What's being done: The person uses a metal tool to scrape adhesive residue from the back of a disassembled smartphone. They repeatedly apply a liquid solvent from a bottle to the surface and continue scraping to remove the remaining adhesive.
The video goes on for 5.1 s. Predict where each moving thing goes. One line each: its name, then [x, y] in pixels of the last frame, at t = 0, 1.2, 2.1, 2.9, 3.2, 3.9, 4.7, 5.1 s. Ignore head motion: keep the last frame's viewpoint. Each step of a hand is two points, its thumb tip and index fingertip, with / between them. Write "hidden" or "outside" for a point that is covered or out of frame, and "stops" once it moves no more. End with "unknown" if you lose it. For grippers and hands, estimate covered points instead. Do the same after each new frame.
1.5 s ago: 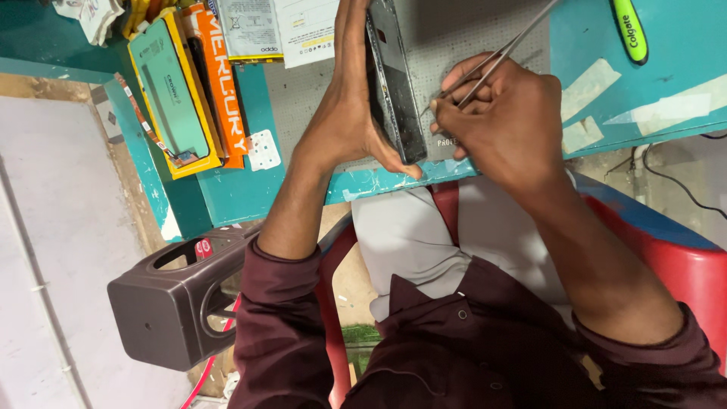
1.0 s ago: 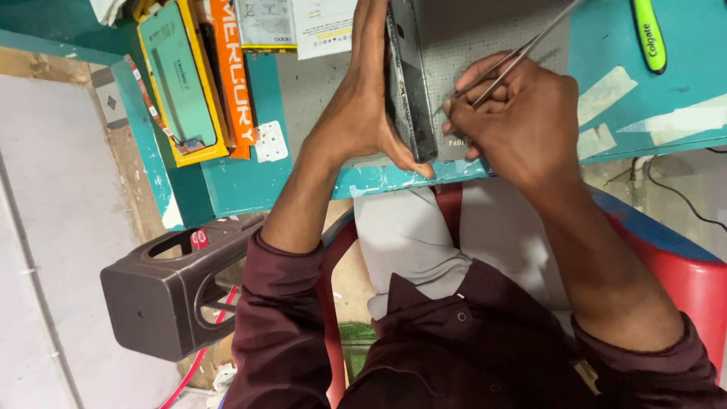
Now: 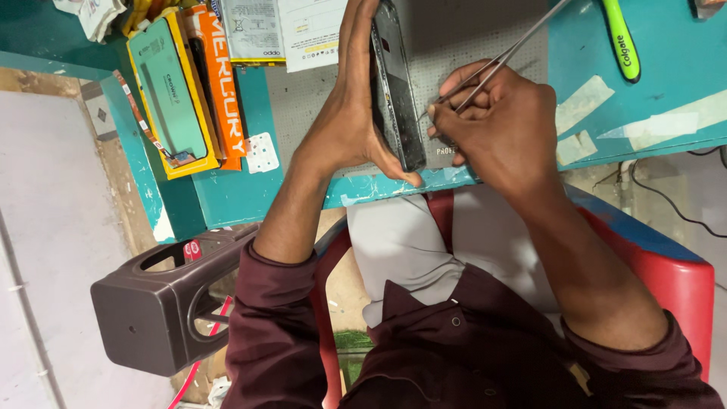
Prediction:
disassembled smartphone frame: [398, 85] [361, 107] [347, 106] [359, 108] [372, 113] [335, 104] [368, 92] [378, 88]
metal tweezers: [500, 60] [446, 41] [446, 41] [446, 41] [446, 41] [446, 41] [437, 35] [516, 41]
left hand: [415, 192]/[363, 11] [414, 217]/[300, 74] [413, 225]/[284, 75] [415, 220]/[309, 76] [421, 223]/[335, 96] [406, 219]/[275, 77] [406, 202]/[329, 21] [408, 196]/[343, 12]
right hand: [435, 107]/[446, 92] [413, 126]/[413, 117] [438, 151]/[444, 145] [418, 135]/[416, 125] [420, 135]/[424, 130] [459, 187]/[459, 180] [433, 68]/[466, 55] [458, 84]/[492, 48]

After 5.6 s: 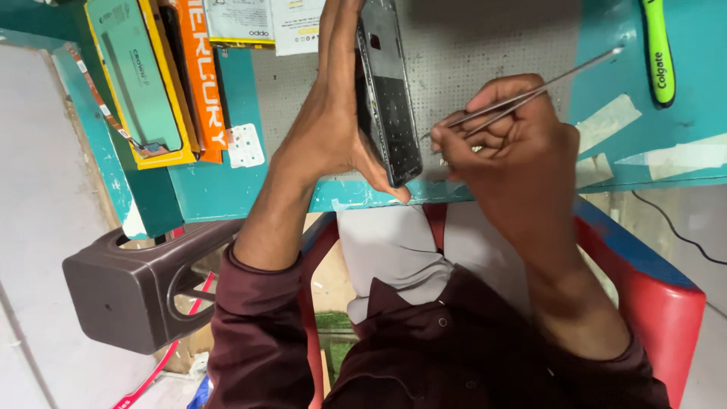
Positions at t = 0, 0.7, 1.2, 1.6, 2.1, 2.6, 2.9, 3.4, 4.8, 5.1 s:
disassembled smartphone frame: [390, 89] [390, 88] [392, 87] [390, 87] [389, 90] [391, 89] [390, 93] [386, 86] [382, 93] [363, 99]
metal tweezers: [523, 95] [516, 82] [518, 99] [514, 100] [500, 96] [491, 97] [491, 102] [491, 100] [473, 101] [525, 76]
left hand: [403, 207]/[348, 3] [405, 207]/outside [407, 198]/outside [406, 197]/[352, 1] [404, 199]/[353, 6] [404, 197]/[353, 4] [403, 199]/[351, 7] [412, 197]/outside [412, 199]/outside [403, 199]/outside
right hand: [444, 127]/[476, 103] [437, 125]/[469, 104] [440, 137]/[471, 118] [441, 138]/[469, 120] [437, 145]/[461, 123] [435, 151]/[457, 123] [437, 145]/[457, 122] [431, 145]/[454, 118] [442, 123]/[455, 72] [458, 111]/[474, 92]

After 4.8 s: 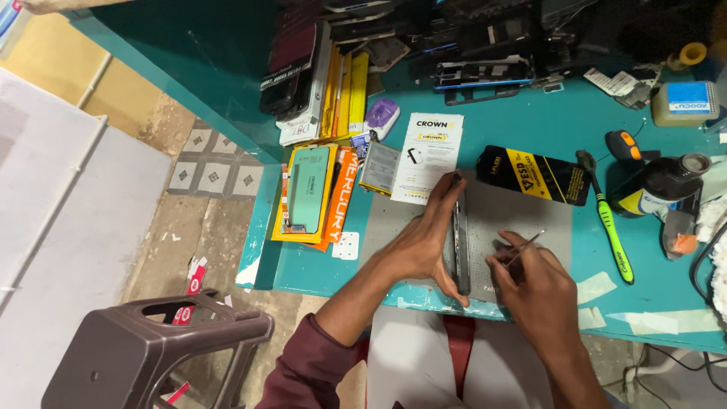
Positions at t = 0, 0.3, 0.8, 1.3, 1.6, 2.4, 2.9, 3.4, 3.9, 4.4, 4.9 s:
metal tweezers: [517, 249] [545, 244] [556, 231] [539, 221] [528, 218] [496, 219] [491, 213] [497, 199] stops
right hand: [492, 261]/[505, 234] [501, 257]/[512, 249] [508, 266]/[535, 224] [509, 270]/[536, 220] [508, 270]/[533, 225] [506, 271]/[509, 246] [504, 265]/[498, 245] [505, 268]/[511, 249] [511, 274]/[512, 253] [508, 272]/[514, 246] [515, 266]/[517, 247]

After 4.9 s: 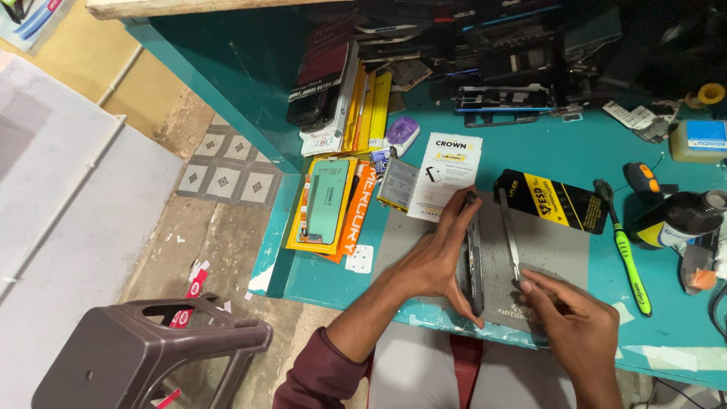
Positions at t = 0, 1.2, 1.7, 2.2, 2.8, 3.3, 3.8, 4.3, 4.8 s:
disassembled smartphone frame: [474, 256] [476, 256] [472, 252] [473, 243] [471, 242] [484, 270] [483, 276] [481, 287] [483, 297]
green and black Colgate toothbrush: [622, 244] [622, 244] [622, 244] [626, 243] [542, 362] [529, 276] [532, 277] [533, 291] [578, 264]
left hand: [475, 328]/[473, 201] [477, 329]/[475, 202] [469, 330]/[470, 196] [469, 330]/[458, 188] [473, 334]/[456, 191] [474, 369]/[474, 213] [472, 379]/[480, 223] [460, 381]/[480, 225] [440, 394]/[486, 232]
right hand: [525, 288]/[528, 270] [523, 280]/[524, 262] [579, 273]/[590, 259] [623, 272]/[627, 246] [523, 354]/[532, 326] [514, 279]/[517, 256] [520, 292]/[519, 265] [521, 296]/[526, 269] [565, 268]/[575, 243]

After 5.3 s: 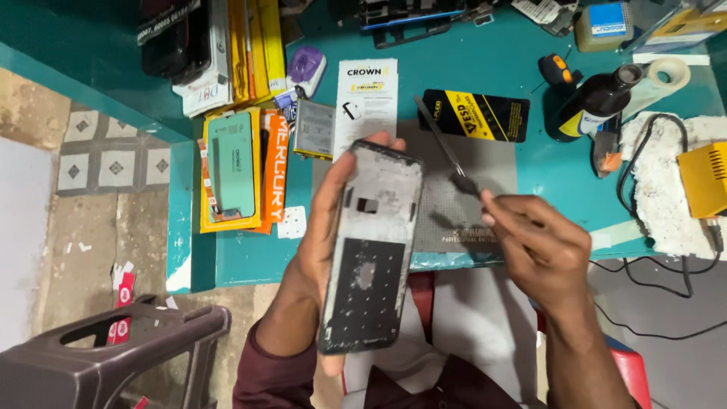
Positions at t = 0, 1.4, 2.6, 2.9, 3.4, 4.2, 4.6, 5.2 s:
disassembled smartphone frame: [371, 247] [384, 264] [393, 242] [388, 232] [391, 225] [408, 252] [422, 251] [399, 246]
green and black Colgate toothbrush: [495, 212] [493, 218] [509, 217] [483, 266] [491, 214] [483, 221] [482, 232] [580, 190]
left hand: [345, 314]/[357, 149] [340, 346]/[385, 168] [366, 340]/[368, 157] [379, 333]/[352, 157] [381, 319]/[354, 154] [412, 345]/[386, 200] [415, 364]/[413, 216] [411, 356]/[378, 207]
right hand: [488, 211]/[480, 189] [485, 228]/[484, 207] [500, 232]/[495, 226] [481, 265]/[478, 258] [484, 216]/[480, 211] [449, 225]/[450, 216] [449, 219]/[452, 220] [537, 185]/[544, 179]

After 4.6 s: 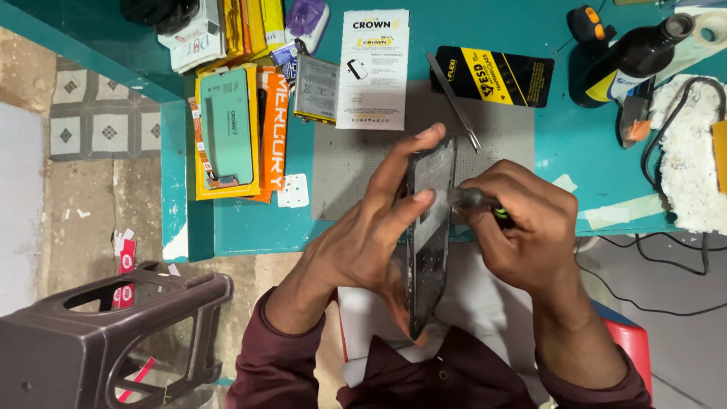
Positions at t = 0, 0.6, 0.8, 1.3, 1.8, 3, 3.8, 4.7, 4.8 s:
disassembled smartphone frame: [431, 233] [406, 228] [407, 227] [423, 242] [427, 251] [416, 187] [416, 184] [420, 182] [421, 178]
metal tweezers: [453, 102] [453, 102] [453, 102] [453, 102] [453, 102] [453, 102] [453, 102] [521, 191] [527, 213]
green and black Colgate toothbrush: [498, 210] [607, 163] [615, 155] [491, 217] [471, 234] [570, 147] [566, 149] [581, 151] [581, 151]
left hand: [420, 349]/[424, 197] [416, 340]/[383, 185] [419, 339]/[385, 189] [423, 338]/[419, 204] [419, 341]/[431, 218] [436, 284]/[397, 135] [430, 285]/[402, 135] [432, 268]/[413, 128] [435, 268]/[412, 126]
right hand: [460, 195]/[464, 197] [557, 157]/[566, 149] [568, 138]/[575, 140] [452, 205]/[451, 201] [461, 227]/[459, 216] [561, 146]/[566, 131] [559, 153]/[565, 132] [484, 201]/[492, 184] [489, 216]/[498, 199]

